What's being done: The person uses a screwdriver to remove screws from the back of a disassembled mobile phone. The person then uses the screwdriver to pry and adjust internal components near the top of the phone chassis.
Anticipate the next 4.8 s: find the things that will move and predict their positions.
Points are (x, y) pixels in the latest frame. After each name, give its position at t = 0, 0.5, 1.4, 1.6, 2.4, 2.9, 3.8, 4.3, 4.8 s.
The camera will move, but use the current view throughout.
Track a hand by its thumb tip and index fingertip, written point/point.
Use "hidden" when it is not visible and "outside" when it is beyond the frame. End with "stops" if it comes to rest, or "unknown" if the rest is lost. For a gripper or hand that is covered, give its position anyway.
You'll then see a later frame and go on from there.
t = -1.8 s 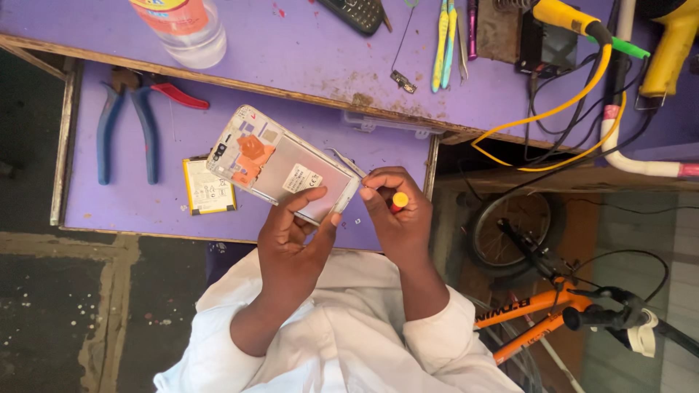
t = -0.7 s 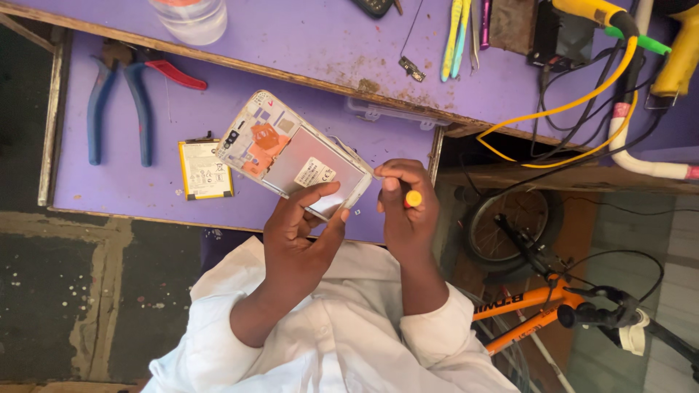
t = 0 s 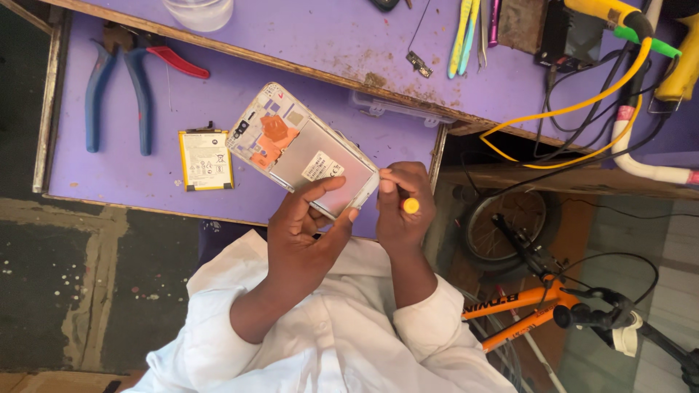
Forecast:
red and yellow screwdriver: (411, 205) (402, 211) (415, 211) (420, 208) (423, 201) (421, 200) (424, 195) (423, 190) (417, 177)
left hand: (353, 215)/(341, 178) (352, 214)/(339, 178) (346, 212)/(333, 177) (346, 213)/(332, 176) (344, 212)/(328, 173) (345, 212)/(329, 173) (350, 216)/(340, 181) stops
right hand: (385, 181)/(384, 174) (381, 179)/(382, 171) (398, 186)/(394, 182) (404, 185)/(394, 190) (389, 181)/(391, 171) (386, 180)/(392, 172) (376, 188)/(382, 178) (375, 192)/(380, 180) (380, 193)/(383, 181)

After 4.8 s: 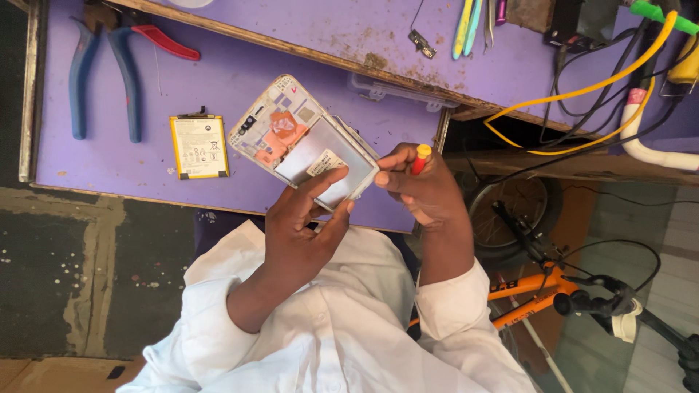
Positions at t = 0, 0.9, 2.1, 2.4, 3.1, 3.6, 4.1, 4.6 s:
disassembled white smartphone chassis: (303, 144) (269, 134) (281, 128) stops
red and yellow screwdriver: (419, 163) (381, 183) (399, 202) (393, 198) (377, 185) (371, 178) (364, 176) (361, 170)
left hand: (350, 207)/(342, 169) (330, 184)/(327, 164) (333, 177)/(336, 158) (330, 176)/(335, 158) (318, 170)/(326, 157) (297, 160)/(322, 156) (280, 157)/(313, 150) (276, 156)/(313, 150)
right hand: (381, 179)/(384, 167) (343, 184)/(345, 174) (395, 205)/(439, 215) (390, 201)/(432, 209) (363, 198)/(407, 187) (355, 189)/(398, 170) (357, 186)/(390, 160) (355, 182)/(377, 162)

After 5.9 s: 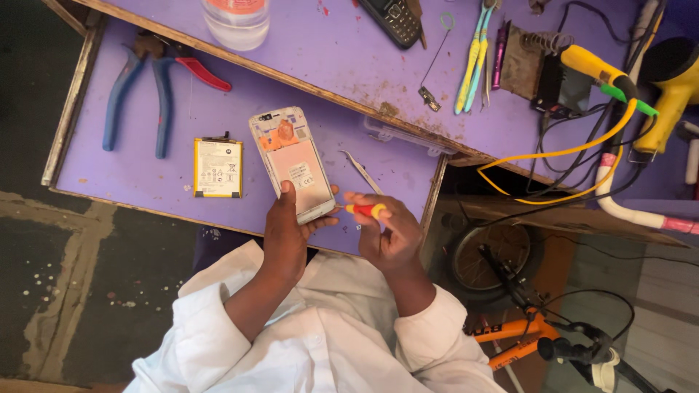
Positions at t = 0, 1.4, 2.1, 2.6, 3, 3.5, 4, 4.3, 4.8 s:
disassembled white smartphone chassis: (292, 164) (271, 158) (254, 152) (246, 152) (247, 146) (265, 138) (288, 147) (291, 146) (302, 151)
red and yellow screwdriver: (362, 210) (337, 143) (377, 129) (355, 46) (335, 32) (340, 227) (361, 253) (357, 256) (371, 250)
left hand: (280, 182)/(317, 179) (245, 177)/(294, 162) (227, 172)/(277, 153) (216, 173)/(269, 153) (217, 170)/(270, 147) (240, 181)/(301, 145) (283, 215)/(323, 153) (293, 213)/(322, 155) (280, 198)/(338, 156)
right hand: (359, 210)/(384, 202) (322, 149)/(353, 129) (362, 128)/(364, 121) (336, 42)/(339, 38) (333, 41)/(341, 31) (319, 209)/(323, 204) (339, 224)/(342, 226) (334, 226)/(341, 227) (327, 241)/(355, 208)

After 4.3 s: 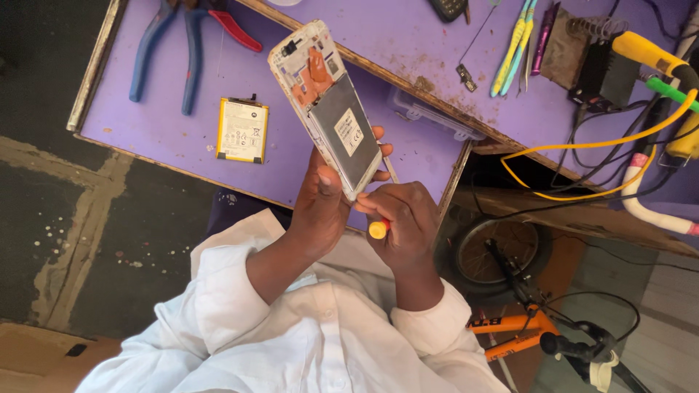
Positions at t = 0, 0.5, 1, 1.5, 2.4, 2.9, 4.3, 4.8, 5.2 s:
disassembled white smartphone chassis: (325, 109) (334, 116) (348, 119) (349, 121) (347, 122) (348, 121) (354, 127) (366, 126) (363, 114)
red and yellow screwdriver: (380, 227) (396, 222) (423, 220) (406, 210) (404, 208) (399, 204) (382, 204) (384, 202) (377, 180)
left hand: (324, 176)/(353, 124) (310, 160)/(367, 127) (303, 138)/(379, 130) (307, 143)/(377, 133) (308, 145)/(376, 136) (310, 145)/(377, 138) (319, 148)/(373, 144) (328, 141)/(381, 138) (329, 134)/(373, 134)
right hand: (359, 197)/(367, 197) (351, 209)/(384, 178) (416, 231)/(473, 221) (394, 219)/(453, 216) (388, 215)/(446, 210) (382, 210)/(441, 207) (362, 206)/(380, 194) (357, 220)/(406, 204) (352, 193)/(395, 177)

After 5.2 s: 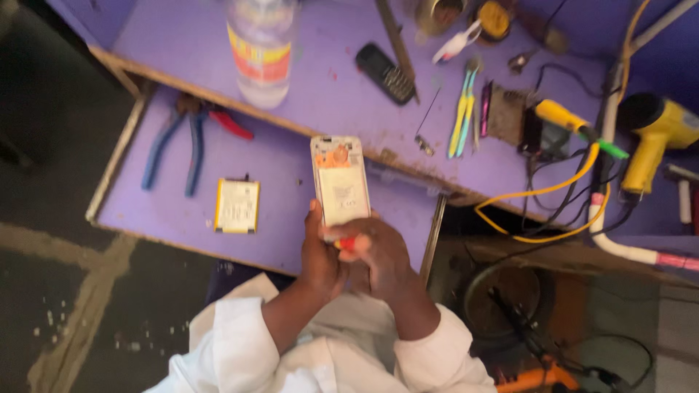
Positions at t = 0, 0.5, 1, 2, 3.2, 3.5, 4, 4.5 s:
disassembled white smartphone chassis: (341, 183) (339, 185) (339, 186) (342, 189) (289, 203) (295, 207) (305, 211) (317, 215)
red and yellow screwdriver: (346, 243) (343, 238) (348, 241) (353, 251) (342, 65) (332, 71) (337, 75) (404, 84)
left hand: (312, 203)/(353, 200) (310, 202)/(347, 196) (309, 200)/(351, 195) (308, 201)/(358, 200) (261, 220)/(308, 201) (264, 224)/(314, 207) (275, 226)/(324, 209) (284, 228)/(332, 209)
right hand: (329, 256)/(357, 240) (330, 255)/(353, 236) (326, 256)/(360, 233) (338, 252)/(362, 244) (329, 72)/(341, 76) (331, 81)/(341, 70) (331, 80)/(347, 77) (378, 82)/(383, 73)

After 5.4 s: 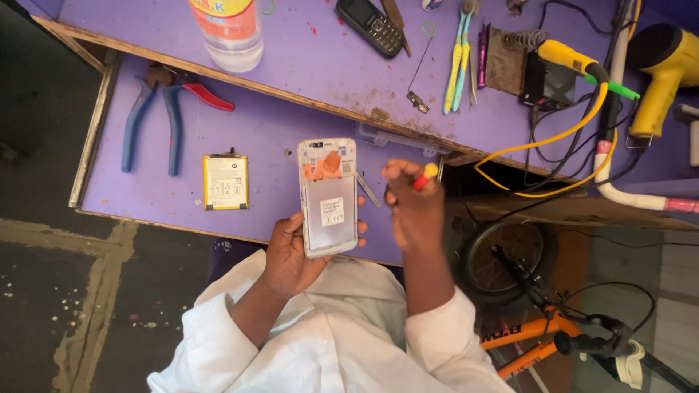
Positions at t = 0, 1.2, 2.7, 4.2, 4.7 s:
disassembled white smartphone chassis: (329, 196) (355, 210) (373, 219) (374, 229) (373, 229)
red and yellow screwdriver: (423, 180) (403, 221) (437, 232) (439, 228) (433, 227)
left hand: (297, 210)/(343, 193) (360, 204)/(361, 197) (384, 230)/(389, 198) (385, 238)/(391, 208) (383, 238)/(388, 208)
right hand: (391, 172)/(392, 165) (381, 210)/(379, 208) (396, 206)/(408, 196) (397, 215)/(408, 212) (393, 214)/(404, 212)

